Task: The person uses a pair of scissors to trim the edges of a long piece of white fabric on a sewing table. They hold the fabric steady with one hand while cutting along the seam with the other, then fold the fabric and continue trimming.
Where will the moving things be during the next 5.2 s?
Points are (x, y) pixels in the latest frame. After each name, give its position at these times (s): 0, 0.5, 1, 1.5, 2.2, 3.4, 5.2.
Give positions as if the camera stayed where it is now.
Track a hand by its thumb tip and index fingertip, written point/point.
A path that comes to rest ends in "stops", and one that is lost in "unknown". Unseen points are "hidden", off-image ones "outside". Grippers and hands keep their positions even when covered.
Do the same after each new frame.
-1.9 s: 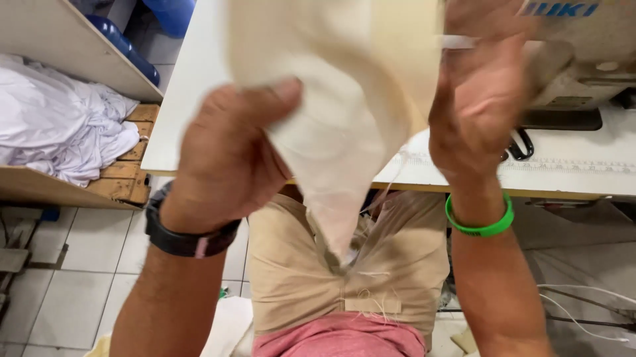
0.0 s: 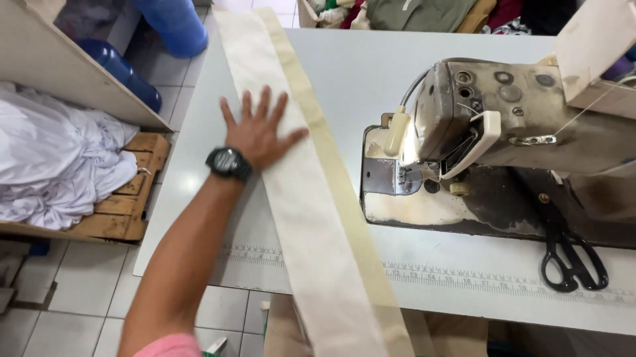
long white and cream layered fabric strip: (308, 188) (316, 210) (332, 213) (336, 207) (336, 212) (322, 203) (330, 175)
black tailor's scissors: (552, 218) (552, 218) (552, 218) (552, 218) (545, 212) (449, 330) hidden
left hand: (304, 131)/(280, 97) (335, 222)/(307, 174) (333, 164)/(312, 124) (338, 157)/(323, 116) (354, 227)/(341, 176) (302, 133)/(275, 103) (333, 93)/(302, 61)

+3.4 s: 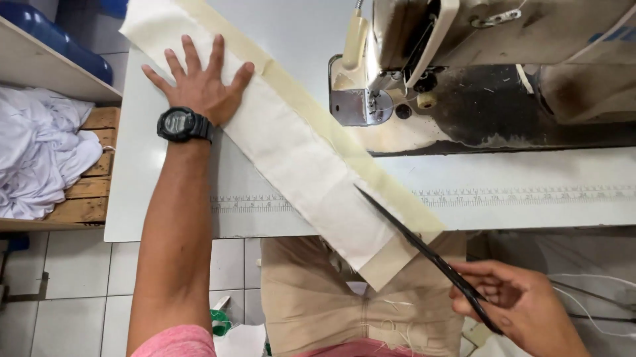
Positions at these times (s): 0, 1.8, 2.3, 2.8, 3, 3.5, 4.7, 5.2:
long white and cream layered fabric strip: (288, 144) (295, 114) (298, 117) (311, 107) (315, 110) (346, 119) (348, 135) (343, 134)
black tailor's scissors: (429, 253) hidden hidden (436, 273) (438, 282) (463, 326) (434, 308) (435, 307)
left hand: (252, 65)/(218, 34) (283, 16)/outside (286, 2)/outside (332, 244)/(341, 168) (316, 249)/(351, 192) (382, 241)/(394, 203) (389, 272)/(409, 233) (389, 277)/(409, 239)

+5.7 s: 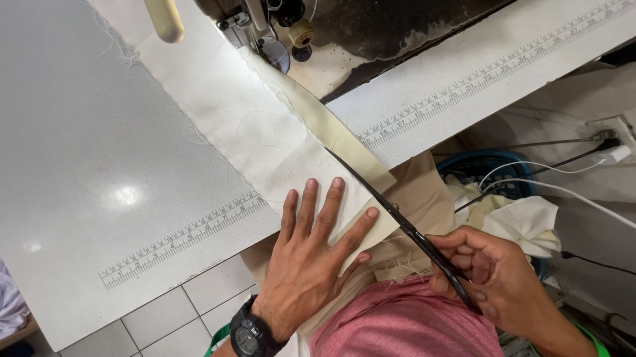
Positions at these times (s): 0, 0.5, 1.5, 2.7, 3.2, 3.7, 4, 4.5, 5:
long white and cream layered fabric strip: (243, 114) (240, 104) (193, 105) (200, 121) (209, 122) (163, 127) (159, 128) (167, 136) (184, 135)
black tailor's scissors: (407, 228) (407, 225) (390, 228) (383, 220) (380, 213) (405, 228) (390, 223) (387, 221) (383, 216)
left hand: (372, 256)/(375, 208) (326, 224)/(306, 152) (287, 202)/(224, 120) (321, 219)/(258, 146) (262, 176)/(209, 84) (286, 211)/(202, 137) (291, 211)/(209, 138) (312, 220)/(228, 149) (254, 195)/(181, 118)
right hand: (439, 285)/(431, 252) (435, 285)/(427, 249) (429, 281)/(417, 249) (417, 276)/(407, 241) (417, 261)/(408, 236) (446, 280)/(433, 250) (430, 270)/(414, 240) (428, 270)/(415, 241) (420, 265)/(407, 231)

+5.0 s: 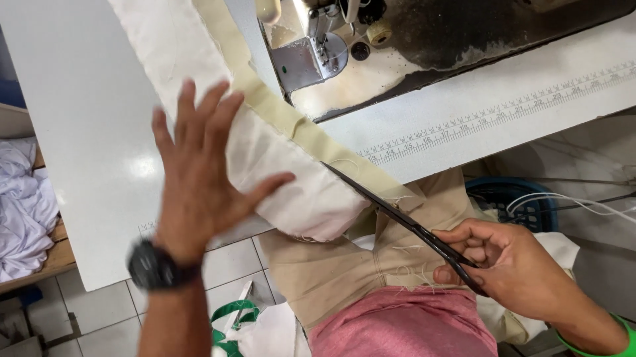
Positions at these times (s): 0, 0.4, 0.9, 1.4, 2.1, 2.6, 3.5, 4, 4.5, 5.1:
long white and cream layered fabric strip: (243, 114) (195, 117) (186, 118) (193, 125) (190, 123) (178, 119) (166, 129) (167, 134) (174, 139) (171, 134)
black tailor's scissors: (409, 223) (426, 235) (406, 226) (407, 228) (404, 223) (418, 224) (411, 223) (400, 219) (391, 214) (425, 222)
left hand: (294, 181)/(245, 99) (299, 198)/(210, 124) (306, 203)/(218, 127) (328, 221)/(238, 142) (305, 201)/(233, 138) (273, 168)/(182, 103) (291, 188)/(191, 128) (321, 198)/(218, 137) (338, 201)/(235, 142) (294, 196)/(196, 139)
right hand: (440, 277)/(431, 242) (461, 285)/(449, 252) (437, 278)/(428, 245) (438, 282)/(432, 247) (444, 264)/(428, 239) (455, 275)/(444, 243) (445, 273)/(434, 239) (431, 273)/(422, 240) (418, 267)/(411, 235) (457, 271)/(447, 239)

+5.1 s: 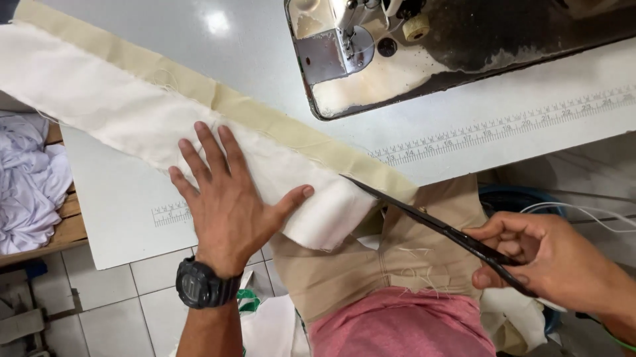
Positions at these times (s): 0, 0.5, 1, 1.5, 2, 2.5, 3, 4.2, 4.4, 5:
long white and cream layered fabric strip: (194, 119) (196, 123) (198, 132) (189, 139) (194, 137) (192, 143) (199, 155) (208, 157) (218, 164) (229, 176)
black tailor's scissors: (439, 227) (416, 217) (404, 212) (424, 224) (418, 231) (403, 228) (423, 230) (397, 218) (407, 222) (403, 221)
left hand: (310, 191)/(217, 126) (324, 197)/(230, 132) (350, 210)/(256, 147) (314, 185)/(229, 126) (303, 167)/(216, 113) (306, 180)/(219, 125) (323, 205)/(235, 151) (310, 203)/(234, 139) (303, 198)/(218, 131) (330, 209)/(240, 152)
right hand: (469, 280)/(460, 246) (440, 272)/(438, 240) (431, 268)/(430, 236) (451, 279)/(451, 242) (439, 281)/(440, 251) (421, 282)/(429, 255) (441, 280)/(445, 250) (416, 260)/(421, 237) (424, 268)/(432, 240) (421, 271)/(425, 237)

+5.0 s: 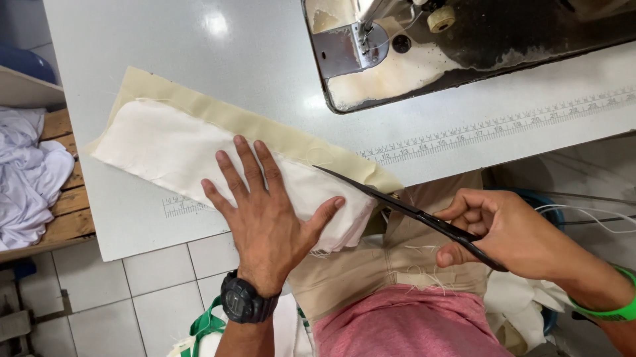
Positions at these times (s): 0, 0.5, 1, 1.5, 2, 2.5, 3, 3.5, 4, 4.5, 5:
long white and cream layered fabric strip: (243, 164) (250, 161) (256, 175) (265, 180) (267, 182) (267, 180) (275, 189) (278, 188) (278, 187) (277, 187) (280, 196)
black tailor's scissors: (414, 212) (406, 208) (402, 211) (391, 203) (380, 203) (387, 206) (377, 205) (361, 197) (338, 189) (316, 181) (304, 161)
left hand: (343, 199)/(256, 140) (321, 190)/(237, 126) (312, 192)/(223, 141) (326, 198)/(238, 151) (338, 204)/(250, 159) (300, 190)/(224, 143) (317, 194)/(237, 155) (306, 191)/(246, 159) (309, 194)/(243, 158) (311, 195)/(243, 159) (310, 198)/(247, 163)
right hand: (433, 261)/(436, 229) (425, 256)/(427, 226) (421, 258)/(427, 229) (411, 254)/(420, 223) (396, 252)/(405, 225) (403, 253)/(413, 227) (392, 252)/(402, 227) (374, 247)/(388, 222) (353, 238)/(366, 208) (324, 233)/(349, 201) (310, 207)/(338, 181)

